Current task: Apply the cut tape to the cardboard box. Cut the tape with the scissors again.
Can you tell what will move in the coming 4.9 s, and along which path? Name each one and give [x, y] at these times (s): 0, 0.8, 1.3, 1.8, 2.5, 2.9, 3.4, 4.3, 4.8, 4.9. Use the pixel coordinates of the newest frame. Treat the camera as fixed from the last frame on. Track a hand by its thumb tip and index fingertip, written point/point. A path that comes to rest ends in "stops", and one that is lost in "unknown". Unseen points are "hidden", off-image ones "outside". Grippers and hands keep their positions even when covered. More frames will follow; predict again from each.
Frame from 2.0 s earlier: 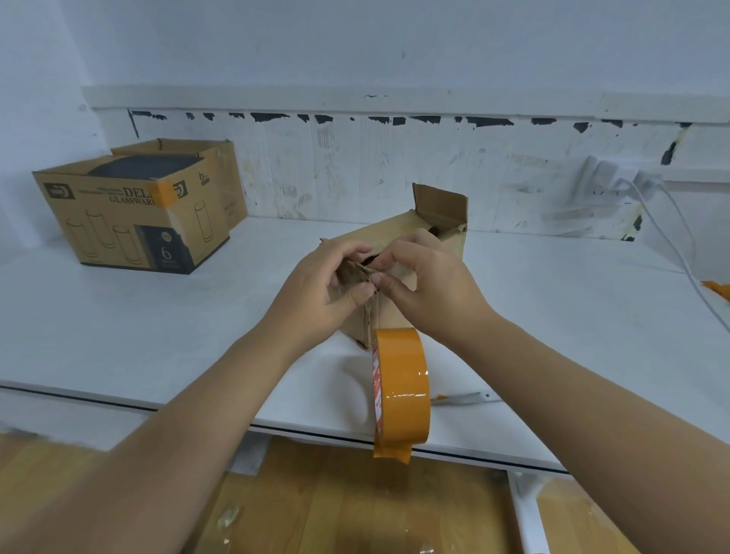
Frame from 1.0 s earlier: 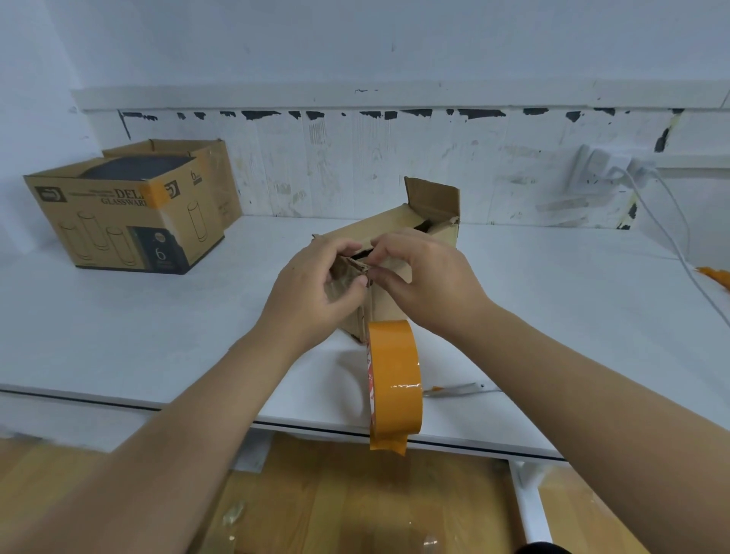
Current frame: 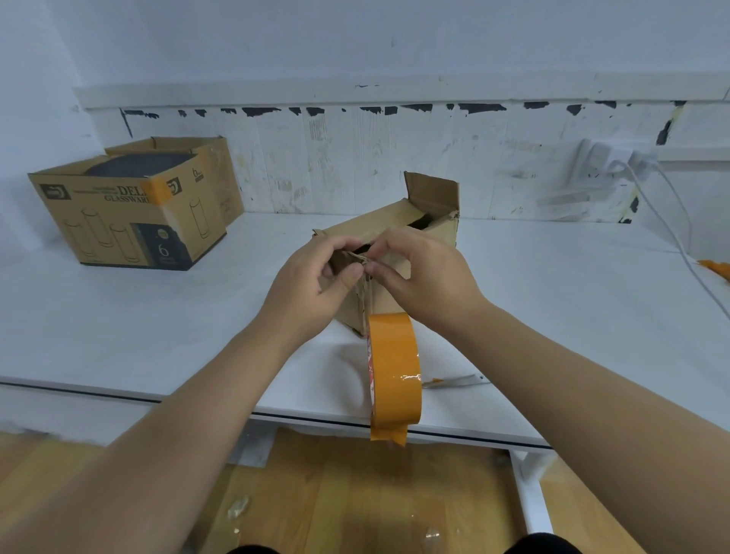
orange tape roll: [395, 369] [395, 369] [395, 369] [393, 372] [393, 369] [401, 361] [378, 376] [376, 367] stops
left hand: [360, 265]/[362, 240] [359, 263]/[356, 227] [330, 268]/[323, 228] [372, 453]/[367, 441] [387, 433]/[401, 451] [382, 452]/[404, 480] [373, 510]/[396, 541] [369, 492]/[384, 516] [374, 432]/[383, 449] [373, 423]/[383, 439]
right hand: [369, 262]/[372, 259] [370, 256]/[370, 246] [399, 250]/[383, 221] [393, 370]/[405, 373] [395, 387]/[385, 389] [398, 379]/[388, 374] [367, 385]/[363, 386] [367, 384]/[364, 374] [373, 397]/[370, 391] [373, 394]/[369, 379]

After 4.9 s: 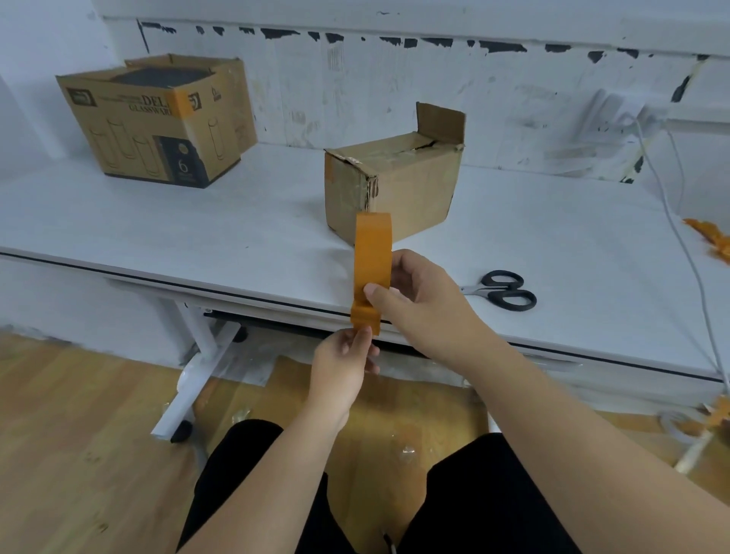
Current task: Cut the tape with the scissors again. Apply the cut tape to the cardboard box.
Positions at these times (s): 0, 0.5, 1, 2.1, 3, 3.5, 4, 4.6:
black-handled scissors: [482, 290] [476, 289] [496, 305] [410, 349] [464, 285] [458, 280] [450, 275] [450, 275]
short piece of orange tape: hidden hidden hidden hidden [320, 272] [364, 234] [367, 216] [368, 160]
left hand: [365, 322]/[373, 338] [364, 338]/[369, 348] [366, 345]/[373, 360] [364, 351]/[370, 367] [323, 267]/[330, 277] [376, 252]/[369, 258] [371, 219]/[368, 232] [363, 158]/[365, 153]
right hand: [368, 282]/[365, 272] [514, 285]/[499, 274] [525, 320]/[526, 323] [424, 359]/[439, 351] [499, 288]/[484, 277] [353, 249]/[358, 222] [376, 204]/[379, 221] [381, 150]/[377, 169]

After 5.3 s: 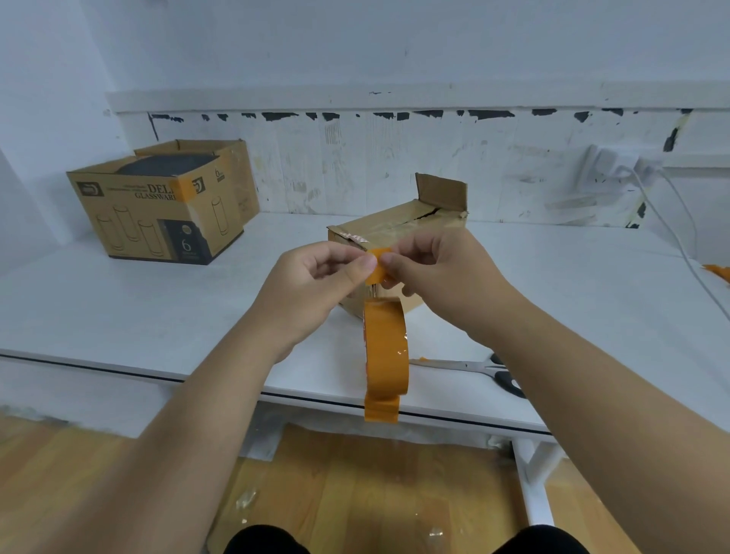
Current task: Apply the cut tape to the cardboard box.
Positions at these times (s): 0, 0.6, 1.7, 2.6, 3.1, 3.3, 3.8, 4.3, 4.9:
short piece of orange tape: [379, 264] [374, 272] [366, 273] [379, 271] [375, 272] stops
left hand: [373, 255]/[375, 255] [363, 258]/[373, 258] [362, 274]/[364, 241] [368, 261]/[372, 265] [364, 260]/[366, 264] [364, 261]/[366, 265] [365, 256]/[365, 261] [366, 257]/[351, 246] [366, 249]/[375, 246]
right hand: [382, 251]/[379, 269] [382, 258]/[377, 273] [378, 270]/[377, 269] [388, 261]/[388, 265] [384, 262]/[387, 267] [385, 263]/[388, 266] [385, 260]/[390, 265] [382, 258]/[391, 248] [381, 251]/[382, 250]

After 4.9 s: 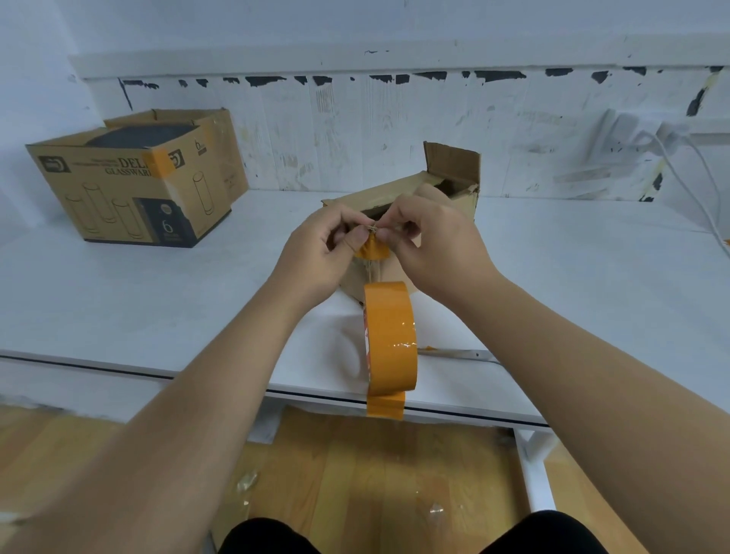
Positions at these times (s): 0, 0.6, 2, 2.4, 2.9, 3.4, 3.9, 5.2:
small plain cardboard box: [401, 228] [402, 227] [402, 228] [403, 227] [403, 228] [405, 226] [413, 245] [373, 235]
short piece of orange tape: [373, 247] [371, 245] [374, 243] [376, 243] [374, 241] [376, 239] [341, 238] [303, 211]
left hand: [365, 227]/[375, 223] [358, 237]/[371, 218] [363, 233]/[378, 221] [364, 239]/[376, 220] [363, 239]/[374, 218] [378, 242]/[376, 221] [335, 234]/[344, 212] [379, 247]/[389, 223]
right hand: [382, 230]/[383, 228] [385, 234]/[384, 227] [376, 239]/[382, 225] [376, 248]/[379, 225] [376, 247]/[379, 223] [403, 242]/[378, 220] [494, 207]/[479, 171] [401, 247]/[402, 181]

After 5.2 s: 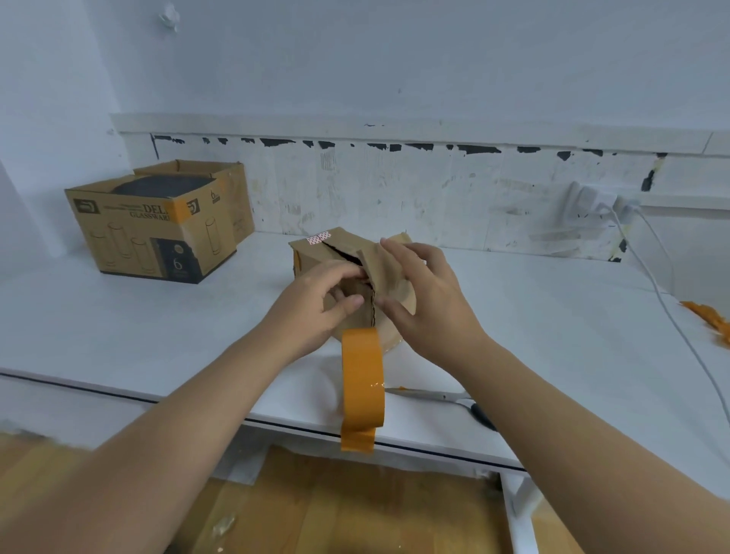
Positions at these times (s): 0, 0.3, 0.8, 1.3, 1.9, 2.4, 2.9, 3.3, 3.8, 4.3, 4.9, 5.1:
left hand: [361, 296]/[370, 276] [363, 295]/[371, 280] [363, 296]/[367, 276] [366, 294]/[364, 281] [367, 298]/[366, 279] [369, 309]/[367, 278] [372, 317]/[368, 277] [374, 300]/[369, 278] [372, 301]/[370, 277] [374, 318]/[372, 274] [352, 315]/[366, 269] [325, 316]/[321, 287]
right hand: [379, 296]/[382, 242] [378, 298]/[372, 262] [380, 298]/[375, 262] [376, 299]/[377, 280] [379, 298]/[383, 292] [379, 309]/[382, 294] [377, 317]/[382, 295] [379, 303]/[383, 293] [380, 302]/[385, 293] [377, 322]/[385, 296] [393, 324]/[384, 303] [415, 320]/[395, 303]

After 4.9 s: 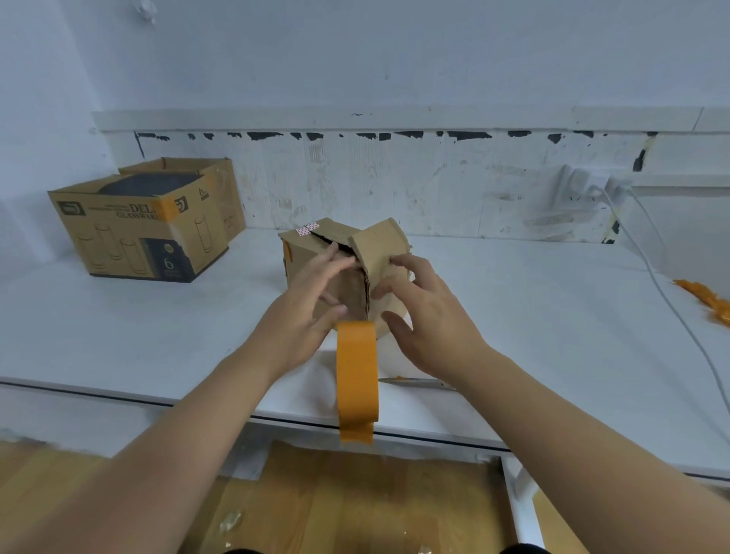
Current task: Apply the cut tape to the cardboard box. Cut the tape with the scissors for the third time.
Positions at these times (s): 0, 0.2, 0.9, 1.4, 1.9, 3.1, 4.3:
left hand: [346, 307]/[358, 260] [318, 309]/[313, 280] [345, 418]/[361, 432] [349, 441]/[362, 469] [346, 462]/[362, 511] [335, 485]/[347, 522] [351, 469]/[357, 475]
right hand: [388, 315]/[379, 294] [410, 310]/[388, 293] [357, 408]/[355, 380] [356, 418]/[362, 421] [357, 414]/[367, 427] [338, 422]/[337, 417] [350, 426]/[349, 391]

